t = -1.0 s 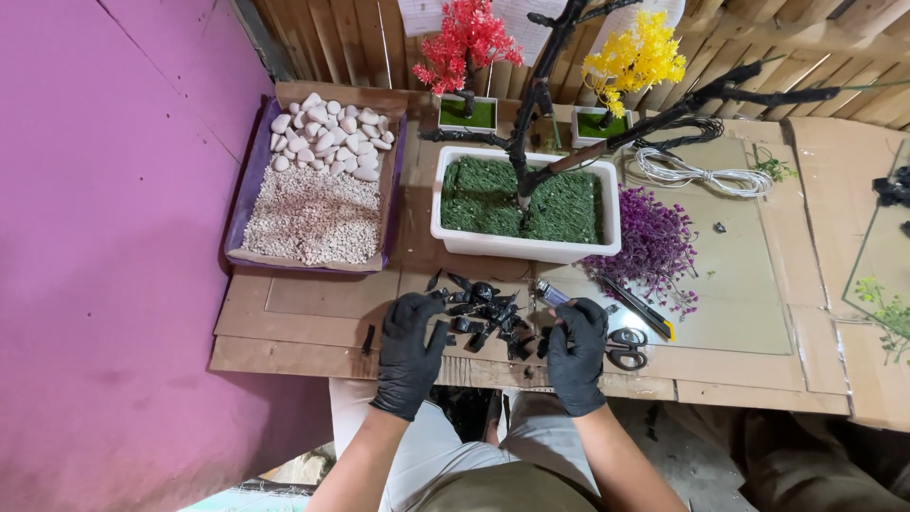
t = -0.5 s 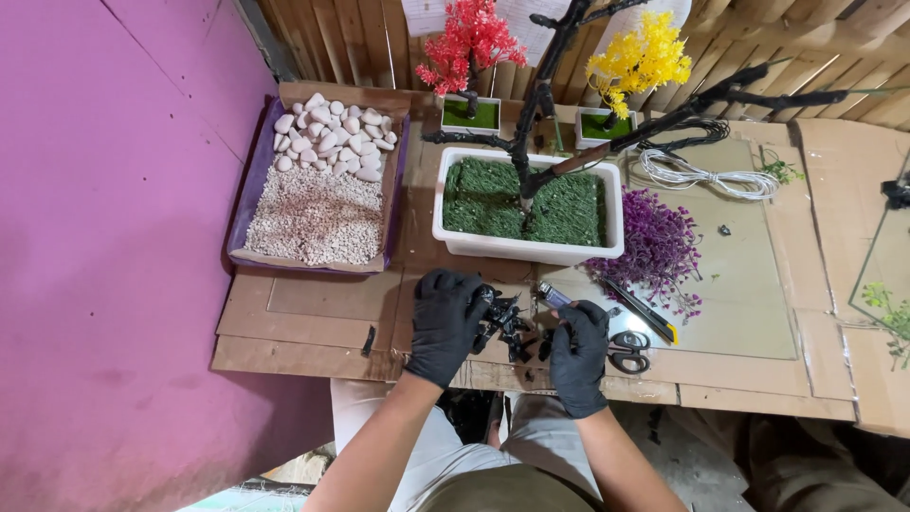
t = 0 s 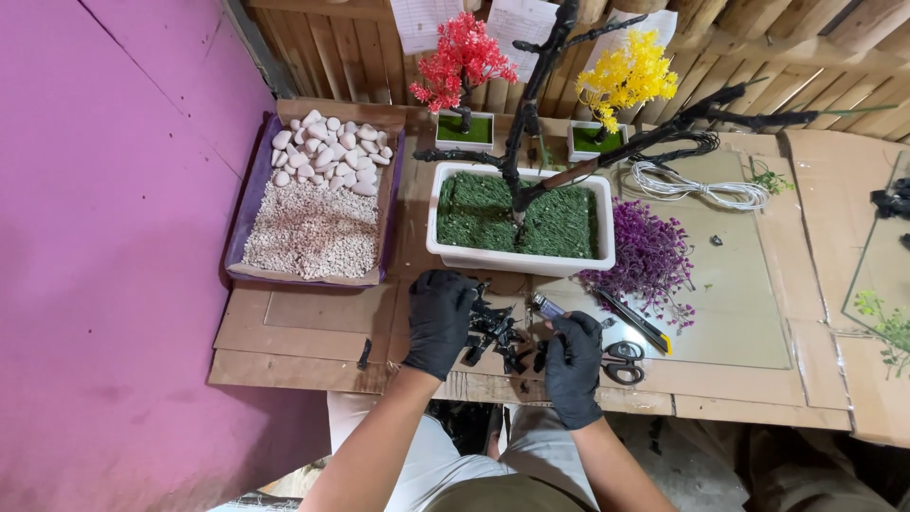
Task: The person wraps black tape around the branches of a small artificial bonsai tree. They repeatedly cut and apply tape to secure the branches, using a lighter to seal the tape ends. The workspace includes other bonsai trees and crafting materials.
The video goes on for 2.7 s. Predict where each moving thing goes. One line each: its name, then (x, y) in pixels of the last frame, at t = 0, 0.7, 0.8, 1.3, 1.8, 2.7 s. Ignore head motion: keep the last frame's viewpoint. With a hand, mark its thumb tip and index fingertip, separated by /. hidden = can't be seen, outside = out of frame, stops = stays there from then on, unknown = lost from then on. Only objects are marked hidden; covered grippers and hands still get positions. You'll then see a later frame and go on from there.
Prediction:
black tape strip: (479, 294) (495, 294) (498, 293) (502, 298) (504, 281) (500, 280)
left hand: (477, 287)/(472, 285) (485, 295)/(484, 283) (493, 299)/(482, 280) (476, 284)/(471, 272) (414, 260)/(407, 250) (317, 272)/(314, 262)
right hand: (558, 333)/(548, 319) (505, 298)/(505, 292) (508, 297)/(512, 294) (530, 294)/(535, 301) (592, 287)/(596, 289) (676, 283)/(676, 286)

